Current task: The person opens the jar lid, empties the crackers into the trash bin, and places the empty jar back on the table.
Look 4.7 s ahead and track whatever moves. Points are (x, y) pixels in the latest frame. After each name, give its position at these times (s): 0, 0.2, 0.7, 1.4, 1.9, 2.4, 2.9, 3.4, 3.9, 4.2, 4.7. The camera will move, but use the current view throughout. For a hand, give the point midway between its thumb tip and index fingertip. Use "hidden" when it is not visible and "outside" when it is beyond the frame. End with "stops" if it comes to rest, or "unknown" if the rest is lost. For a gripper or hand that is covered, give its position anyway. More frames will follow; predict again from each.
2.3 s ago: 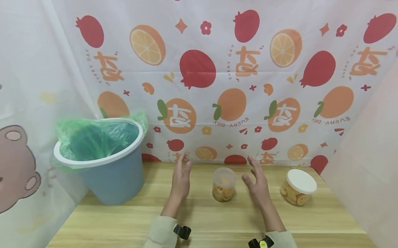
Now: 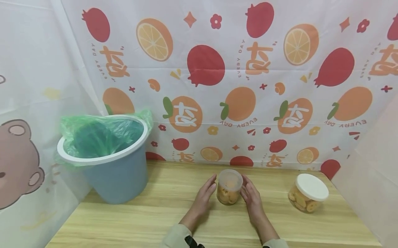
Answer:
left hand: (204, 180) (206, 181) (208, 183) (208, 183) (208, 182) (211, 184) (211, 182) (212, 183) (212, 184) (213, 184) (216, 183)
right hand: (235, 180) (235, 180) (230, 182) (220, 187) (217, 188) (217, 188) (215, 189) stops

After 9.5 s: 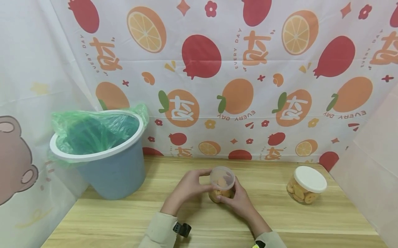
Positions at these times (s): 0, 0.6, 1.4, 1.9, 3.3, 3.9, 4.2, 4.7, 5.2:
translucent round jar lid: (222, 178) (222, 177) (222, 177) (222, 177) (202, 164) (197, 164) (195, 165) (192, 166) (190, 166)
left hand: (205, 180) (204, 178) (209, 177) (211, 176) (192, 163) (187, 163) (186, 164) (183, 164) (179, 165)

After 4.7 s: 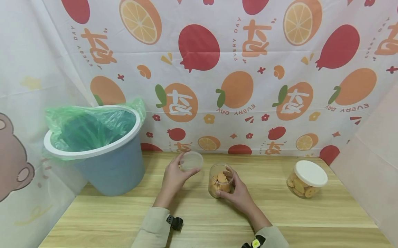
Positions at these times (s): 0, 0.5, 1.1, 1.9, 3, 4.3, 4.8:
translucent round jar lid: (191, 162) (189, 163) (188, 165) (188, 168) stops
left hand: (182, 160) (178, 161) (177, 163) (177, 166) (176, 168) stops

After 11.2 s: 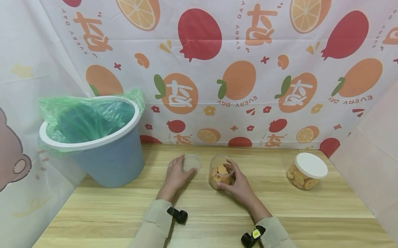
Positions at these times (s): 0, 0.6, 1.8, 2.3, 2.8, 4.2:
left hand: (179, 162) (179, 161) (181, 157) (177, 153) (173, 147) (151, 135)

